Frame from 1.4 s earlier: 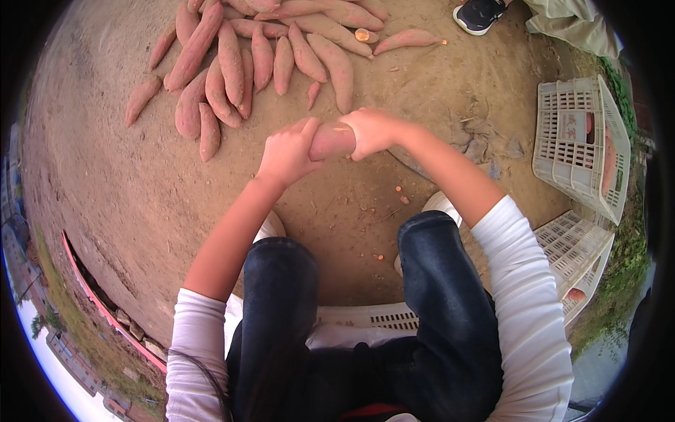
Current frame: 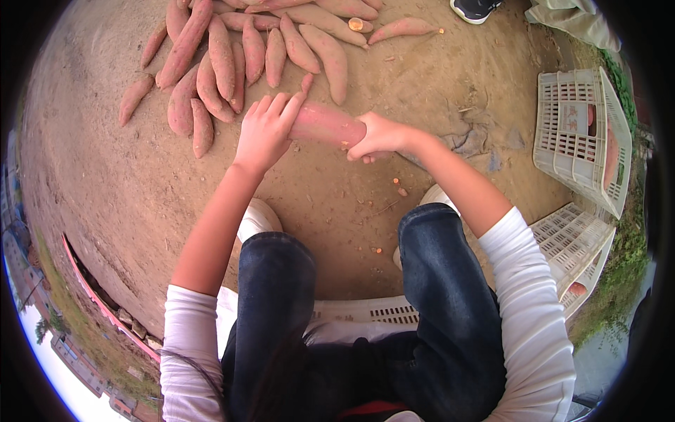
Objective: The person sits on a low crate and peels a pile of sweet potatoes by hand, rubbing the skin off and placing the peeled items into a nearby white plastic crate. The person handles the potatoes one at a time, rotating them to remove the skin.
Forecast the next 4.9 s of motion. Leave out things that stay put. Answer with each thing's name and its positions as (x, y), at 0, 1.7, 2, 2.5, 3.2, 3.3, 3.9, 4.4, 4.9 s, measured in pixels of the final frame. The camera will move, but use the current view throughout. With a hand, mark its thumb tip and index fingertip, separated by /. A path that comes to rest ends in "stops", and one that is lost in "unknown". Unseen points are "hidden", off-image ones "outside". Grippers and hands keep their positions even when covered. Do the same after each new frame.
large thick pink sweet potato: (322, 126) (327, 151) (349, 156) (332, 138) (340, 117) (341, 122) (336, 141) (337, 160) (336, 136)
left hand: (285, 126)/(300, 98) (300, 151)/(314, 130) (310, 151)/(327, 133) (319, 178)/(326, 165) (326, 160)/(336, 158) (329, 163)/(336, 162) (326, 178)/(330, 177) (300, 173)/(298, 149) (275, 144)/(265, 150)
right hand: (351, 160)/(347, 147) (344, 162)/(334, 138) (336, 176)/(328, 161) (359, 123)/(340, 109) (346, 117)/(315, 93) (343, 121)/(310, 104) (362, 122)/(345, 107) (388, 173)/(383, 158) (375, 161)/(377, 143)

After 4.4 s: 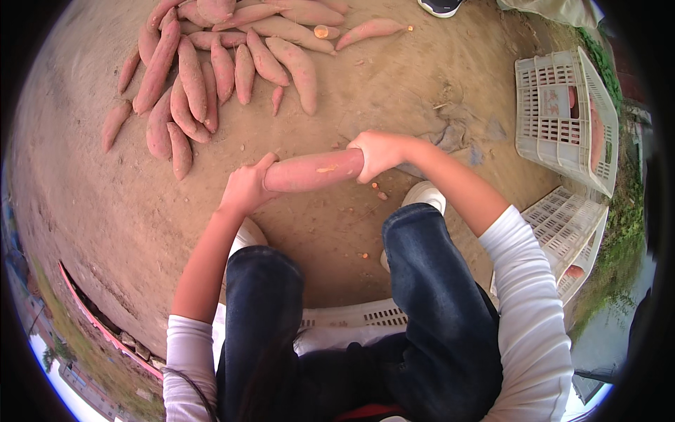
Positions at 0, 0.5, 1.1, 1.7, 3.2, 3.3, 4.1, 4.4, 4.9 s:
large thick pink sweet potato: (313, 171) (309, 147) (329, 149) (335, 138) (582, 200) (587, 215) hidden hidden hidden
left hand: (278, 187)/(275, 163) (252, 160)/(243, 167) (257, 155)/(252, 147) (210, 125)/(229, 126) (211, 162)/(216, 162) (213, 161)/(218, 162) (240, 157)/(243, 158) (236, 155)/(240, 156) (237, 147)/(242, 148)
right hand: (364, 179)/(358, 164) (350, 169)/(351, 150) (370, 180)/(361, 157) (370, 174)/(363, 151) (537, 191)/(531, 193) (565, 208)/(559, 210) (514, 175)/(515, 163) (370, 145)/(379, 143) (305, 117)/(328, 115)

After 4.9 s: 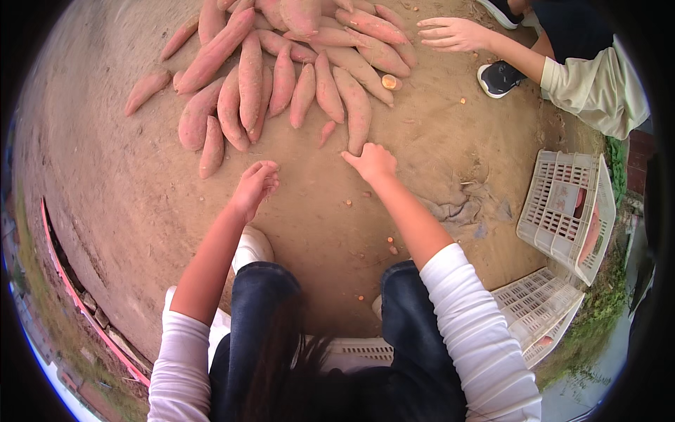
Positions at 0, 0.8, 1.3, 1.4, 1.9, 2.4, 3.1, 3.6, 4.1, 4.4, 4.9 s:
long tapered dusty sweet potato: (356, 109) (408, 155) (399, 178) (398, 175) (342, 175) (376, 169) (384, 202) (363, 168) (368, 175) (362, 182) (372, 175)
left hand: (272, 165)/(276, 167) (297, 180)/(301, 182) (304, 192)/(312, 194) (322, 199)/(331, 202) (359, 201)/(360, 208) (358, 206)/(347, 196) (354, 240)/(355, 229) (360, 199)/(352, 202) (356, 202)/(347, 206) (331, 194)/(326, 185) (366, 217)/(355, 215)
right hand: (344, 155)/(364, 159) (408, 196)/(413, 214) (400, 207)/(402, 223) (395, 203)/(396, 221) (344, 218)/(349, 237) (355, 155)/(372, 153) (385, 135)/(383, 142) (372, 123)/(364, 129) (389, 128)/(390, 132) (385, 138)/(382, 146) (391, 119)/(381, 132)

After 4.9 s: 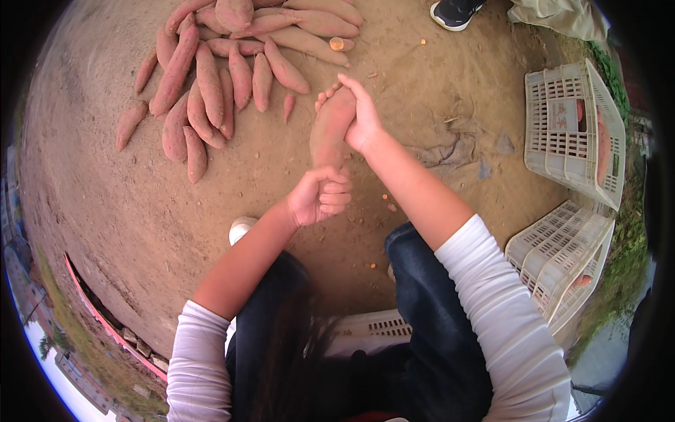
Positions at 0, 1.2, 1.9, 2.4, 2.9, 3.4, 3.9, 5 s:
long tapered dusty sweet potato: (330, 130) (347, 133) (325, 144) (327, 152) (339, 161) (318, 139) (323, 151) (322, 158)
left hand: (342, 175)/(330, 175) (312, 167)/(301, 129) (298, 151)/(298, 133) (314, 191)/(311, 181) (300, 156)/(305, 148) (311, 166)/(311, 156) (309, 183)/(303, 167) (331, 185)/(329, 177)
right hand: (341, 74)/(336, 90) (340, 146)/(334, 135) (335, 164)/(331, 152) (330, 144)/(325, 143) (327, 177)/(329, 169) (325, 140)/(320, 130) (325, 150)/(322, 147) (315, 126)/(315, 120)

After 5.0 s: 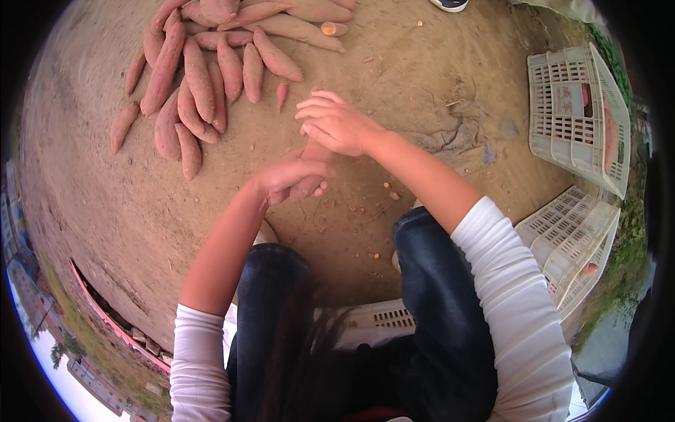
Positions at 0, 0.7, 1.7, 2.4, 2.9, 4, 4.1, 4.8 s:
long tapered dusty sweet potato: (319, 148) (327, 162) (320, 136) (317, 144) (315, 151) (319, 135) (319, 135) (527, 134)
left hand: (329, 175)/(326, 167) (337, 200)/(338, 185) (331, 164)/(332, 162) (310, 171)/(323, 168) (297, 177)/(311, 168) (308, 138)/(313, 114) (304, 139)/(307, 118) (181, 203)/(179, 213)
right hand: (309, 115)/(309, 108) (312, 128)/(298, 95) (387, 44)/(374, 58) (332, 106)/(337, 114) (357, 138)/(350, 126) (340, 160)/(348, 157) (339, 165)/(347, 162) (512, 173)/(516, 181)

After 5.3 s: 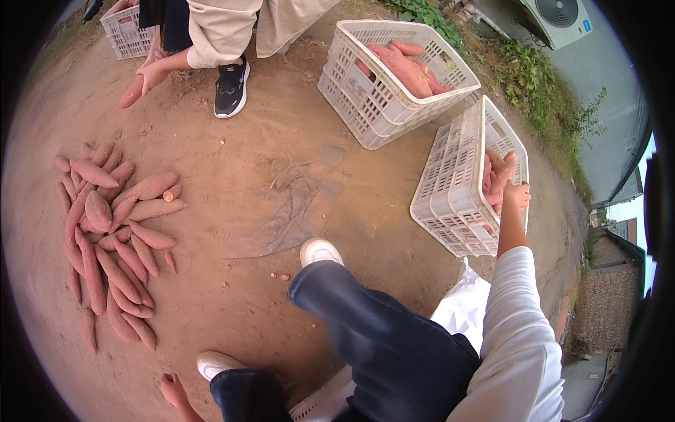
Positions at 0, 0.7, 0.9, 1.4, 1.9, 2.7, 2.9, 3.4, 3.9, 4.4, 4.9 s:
curved pink sweet potato: (116, 293) (116, 293) (116, 293) (120, 300) (116, 306) (175, 262) (193, 262) (201, 253) (186, 252) (191, 254) (193, 255)
left hand: (170, 374)/(172, 380) (139, 322)/(141, 330) (147, 310)/(150, 324) (140, 301)/(153, 311) (127, 318)/(136, 325) (199, 298)/(213, 310) (221, 280)/(227, 285) (223, 269)/(221, 274) (219, 273)/(213, 283) (226, 284)/(218, 288) (225, 283)/(224, 286)
right hand: (506, 176)/(521, 181) (301, 170)/(292, 170) (276, 199)/(269, 199) (247, 238)/(241, 239) (248, 235)/(243, 236) (174, 207)/(179, 216) (187, 214)/(194, 221) (197, 226)/(207, 222) (185, 223)/(188, 234) (191, 262)/(198, 246) (178, 225)/(184, 229)

